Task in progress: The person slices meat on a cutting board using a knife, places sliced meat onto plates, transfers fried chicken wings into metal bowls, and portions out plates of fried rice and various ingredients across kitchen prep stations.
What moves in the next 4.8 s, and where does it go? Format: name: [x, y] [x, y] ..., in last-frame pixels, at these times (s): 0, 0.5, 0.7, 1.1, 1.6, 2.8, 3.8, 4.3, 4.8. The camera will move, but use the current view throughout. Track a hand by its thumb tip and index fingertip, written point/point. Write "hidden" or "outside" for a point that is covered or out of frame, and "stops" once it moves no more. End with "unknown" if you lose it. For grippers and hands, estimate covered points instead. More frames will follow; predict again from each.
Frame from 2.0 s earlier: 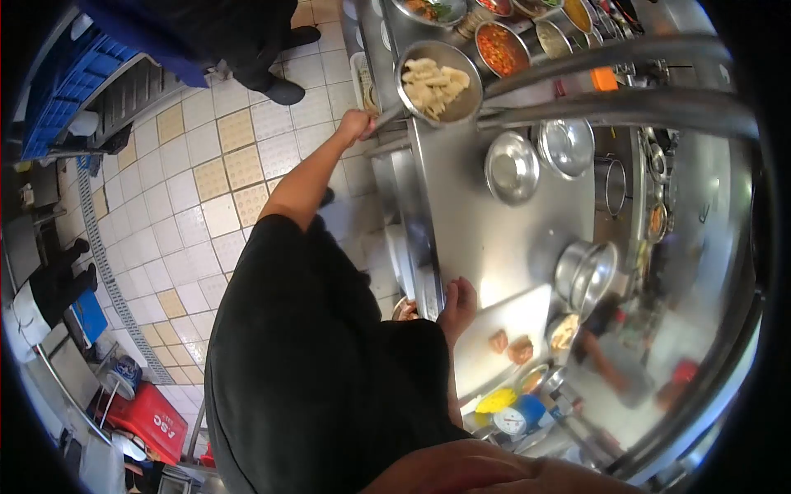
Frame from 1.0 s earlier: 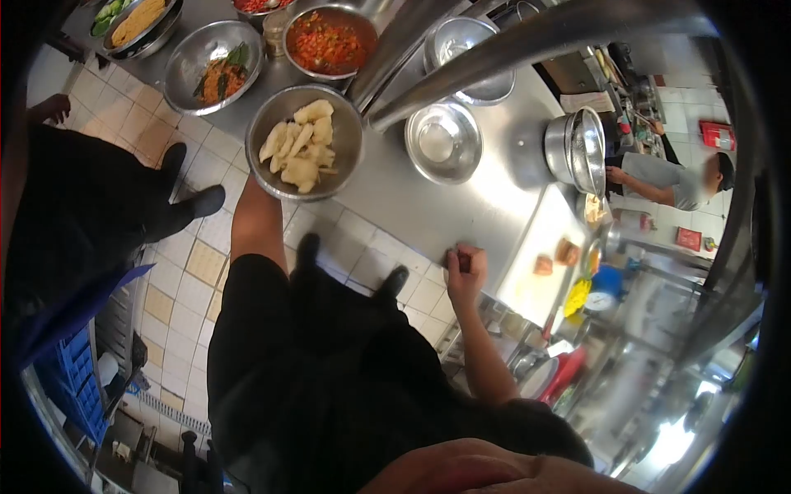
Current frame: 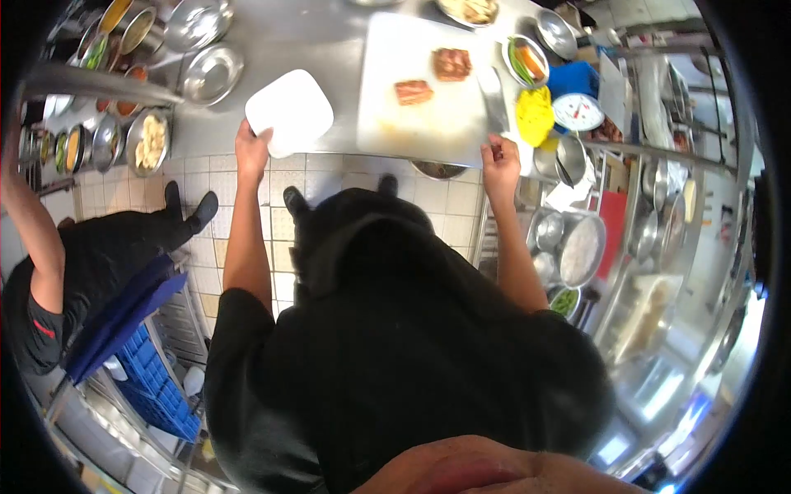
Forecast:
white square dish: [289, 112] [310, 82] stops
cleaver knife: [493, 105] [502, 112] [497, 145] [446, 123] [412, 98] [405, 97] [420, 91] [477, 115] [476, 108]
golden pork belly strip: [413, 91] [417, 92] [414, 110] [413, 114] [415, 113] [418, 111] [421, 111] [415, 98] [403, 93]
left hand: [268, 133]/[260, 121] [415, 103]/[412, 78] [418, 124]/[419, 97] [413, 130]/[413, 109] [413, 125]/[414, 111] [407, 127]/[407, 117] [422, 119]/[423, 109] [424, 103]/[422, 89] [450, 70]/[432, 57]
right hand: [483, 147]/[490, 140] [501, 158]/[507, 153] [493, 189]/[491, 190] [468, 162]/[458, 162] [434, 134]/[430, 134] [430, 134]/[426, 137] [441, 125]/[438, 129] [495, 154]/[479, 164] [490, 149]/[475, 156]

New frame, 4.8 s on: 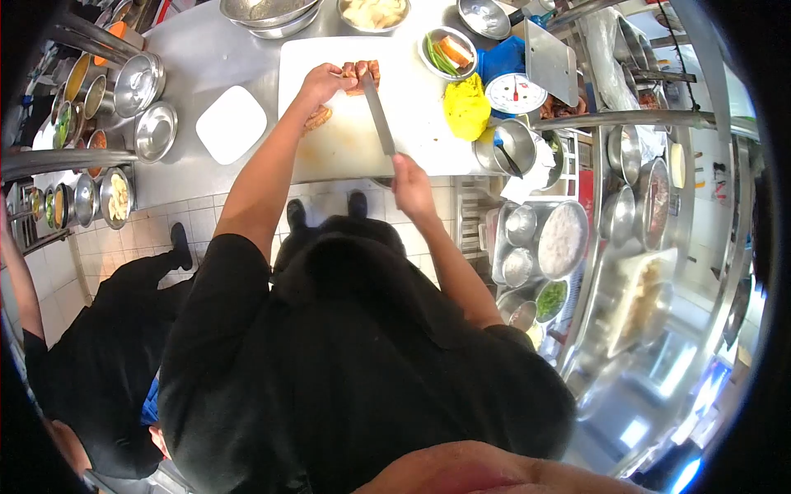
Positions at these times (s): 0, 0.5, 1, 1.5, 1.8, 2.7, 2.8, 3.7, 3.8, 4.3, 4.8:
cleaver knife: [378, 117] [383, 113] [374, 101] [393, 130] [379, 140] [374, 147] [376, 150] [382, 128] [385, 131] [392, 106] [414, 136]
pork belly block: [361, 75] [377, 97] [379, 94] [392, 93] stops
layered pork belly strip: hidden hidden [357, 95] [372, 131] [369, 138] [369, 131] [368, 132] [366, 130] [367, 128] [372, 124] [363, 137]
left hand: [355, 83]/[340, 74] [371, 107]/[361, 93] [371, 105]/[359, 95] [363, 141]/[360, 117] [365, 153]/[364, 131] [362, 152]/[361, 139] [361, 152]/[359, 139] [372, 139]/[369, 120] [373, 137]/[372, 120] [383, 134]/[377, 111] [315, 133]/[302, 115]
right hand: [399, 157]/[391, 167] [401, 150]/[397, 154] [392, 133]/[391, 138] [414, 166]/[406, 174] [404, 173]/[401, 178] [400, 181]/[397, 186] [399, 182]/[397, 188] [409, 160]/[408, 163] [413, 163]/[411, 166] [417, 142]/[410, 150] [435, 176]/[423, 187]

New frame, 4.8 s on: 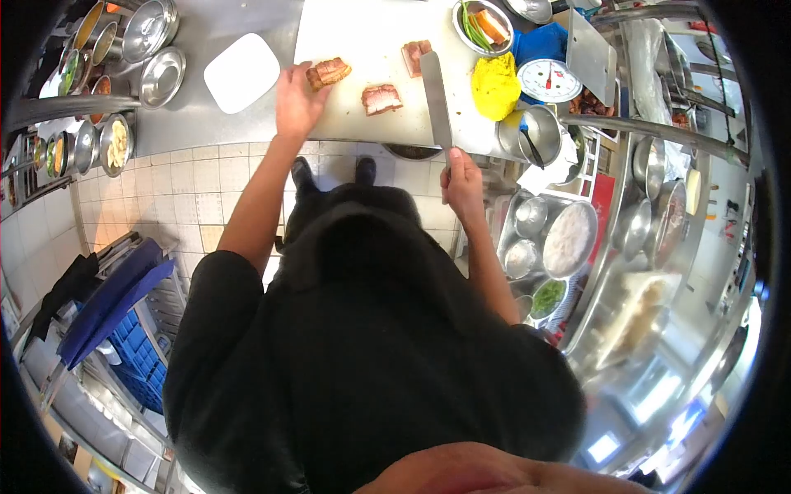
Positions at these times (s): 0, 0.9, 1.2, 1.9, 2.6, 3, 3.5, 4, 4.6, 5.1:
cleaver knife: [438, 105] [426, 107] [440, 104] [438, 72] [427, 66] [423, 83] [409, 80] [408, 90] [412, 52] [420, 75]
pork belly block: [417, 57] [417, 57] [417, 57] [417, 58] [427, 56] [441, 59] stops
layered pork belly strip: [382, 99] [375, 94] [340, 103] [348, 106] stops
browned pork belly strip: hidden hidden hidden hidden [405, 60] [398, 80] [404, 77] stops
left hand: [330, 88]/[318, 68] [395, 112]/[394, 94] [404, 96]/[394, 74] [422, 64]/[400, 48] [409, 54]/[397, 48] [393, 76]/[392, 61] [400, 95]/[398, 78] [391, 94]/[394, 79] [399, 89]/[396, 73] [407, 84]/[404, 65]
right hand: [454, 150]/[440, 160] [446, 150]/[437, 165] [456, 149]/[441, 159] [455, 116]/[447, 120] [446, 97]/[440, 102] [450, 124]/[443, 132] [431, 114]/[431, 118] [438, 125]/[431, 131] [437, 91]/[430, 101] [449, 109]/[445, 116]

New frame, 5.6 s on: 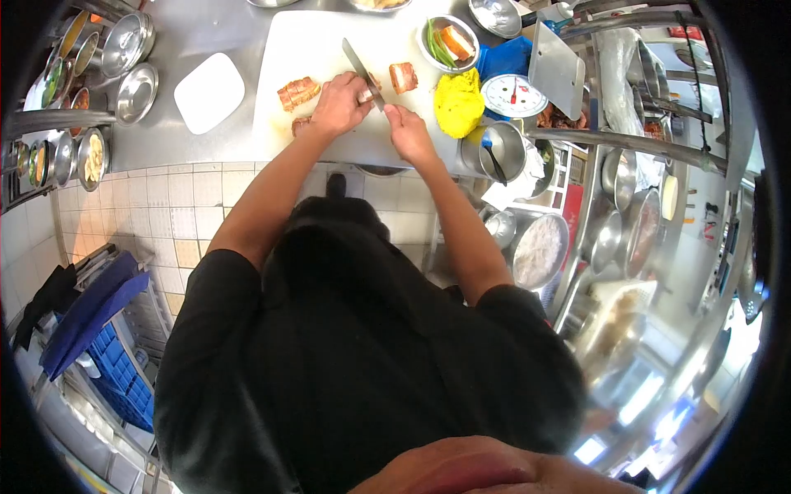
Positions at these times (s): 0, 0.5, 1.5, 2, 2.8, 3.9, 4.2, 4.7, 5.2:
cleaver knife: [365, 77] [441, 120] [418, 136] [405, 140] [398, 144] [410, 130] [410, 102] [423, 95] [420, 97]
pork belly block: [403, 77] [403, 77] [399, 135] [398, 135] [398, 131] [403, 132] [401, 135] [412, 131] [400, 141]
browned pork belly strip: [367, 90] [357, 92] [352, 101] stops
left hand: [370, 103]/[364, 88] [389, 101]/[397, 85] [389, 146]/[392, 126] [387, 145]/[393, 129] [383, 146]/[387, 136] [399, 124]/[399, 124] [397, 131]/[393, 127] [407, 147]/[413, 111] [384, 146]/[388, 117]
right hand: [392, 105]/[389, 111] [456, 160]/[439, 173] [435, 180]/[422, 189] [416, 176]/[413, 177] [411, 186]/[408, 195] [422, 164]/[420, 169] [426, 137]/[420, 147] [432, 143]/[441, 122] [400, 139]/[401, 115]

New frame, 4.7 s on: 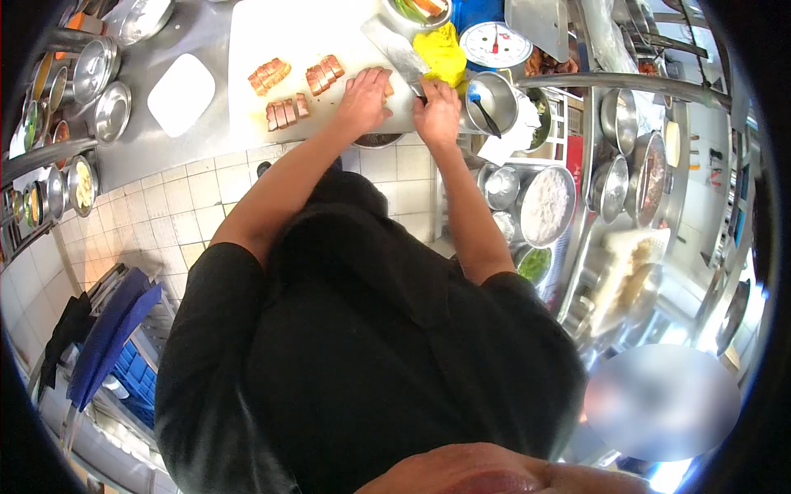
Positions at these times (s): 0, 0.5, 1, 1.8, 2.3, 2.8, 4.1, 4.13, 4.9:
golden pork belly strip: [269, 75] [269, 75] [269, 75] [269, 75] [269, 75] [269, 75] [173, 97] [173, 97] [186, 109]
pork belly block: [384, 89] [367, 103] [290, 91] [207, 108] [207, 108] [259, 87] hidden hidden [192, 87]
layered pork belly strip: [288, 111] [288, 111] [288, 111] [292, 76] stops
browned pork belly strip: [324, 74] [324, 74] [320, 65] hidden hidden [313, 68] hidden hidden [182, 87]
left hand: [389, 111]/[389, 73] [363, 113]/[362, 83] [301, 96]/[287, 64] [264, 102]/[243, 76] [254, 98]/[232, 81] [293, 84]/[296, 82] [176, 112]/[182, 98] [176, 112]/[181, 99] [104, 179]/[123, 176]
right hand: [414, 103]/[420, 80] [379, 103]/[376, 78] [337, 79]/[334, 52] [270, 81]/[273, 73] [281, 53]/[286, 46] [318, 60]/[325, 71] [154, 110]/[166, 93] [155, 110]/[166, 93] outside

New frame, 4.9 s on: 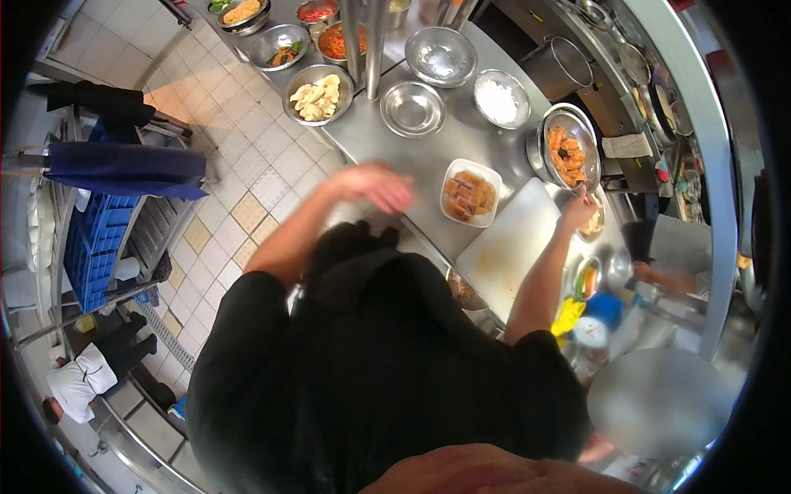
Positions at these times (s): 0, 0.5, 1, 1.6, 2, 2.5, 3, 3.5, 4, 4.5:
steel colander: [571, 151] [571, 152] [582, 155] [577, 146] [566, 134] [552, 122] [561, 127] [576, 138] [574, 154] [545, 135]
steel bowl with herbs and seasoning: [279, 47] [283, 50] [266, 84] [492, 140] [492, 142] [502, 146] [508, 150] [501, 149] [460, 133] [312, 133]
fried chicken wings: [566, 156] [566, 157] [577, 157] [567, 148] [564, 134] [508, 143] [512, 149] [503, 149] [459, 137] [307, 137]
left hand: [404, 176]/[406, 190] [268, 64]/[273, 65] [237, 107]/[239, 108] [463, 136]/[462, 138] [467, 135]/[465, 137] [476, 139]/[474, 139] [483, 143]/[480, 144] [474, 146]/[473, 146] [425, 144]/[426, 145] [287, 158]/[291, 158]
right hand: [582, 184]/[585, 195] [578, 191]/[583, 197] [580, 193]/[581, 191] [568, 188]/[571, 183] [563, 175]/[571, 171] [556, 159]/[565, 156] [562, 162]/[573, 161] [557, 171]/[569, 169] [580, 186]/[580, 190] [345, 154]/[346, 151]

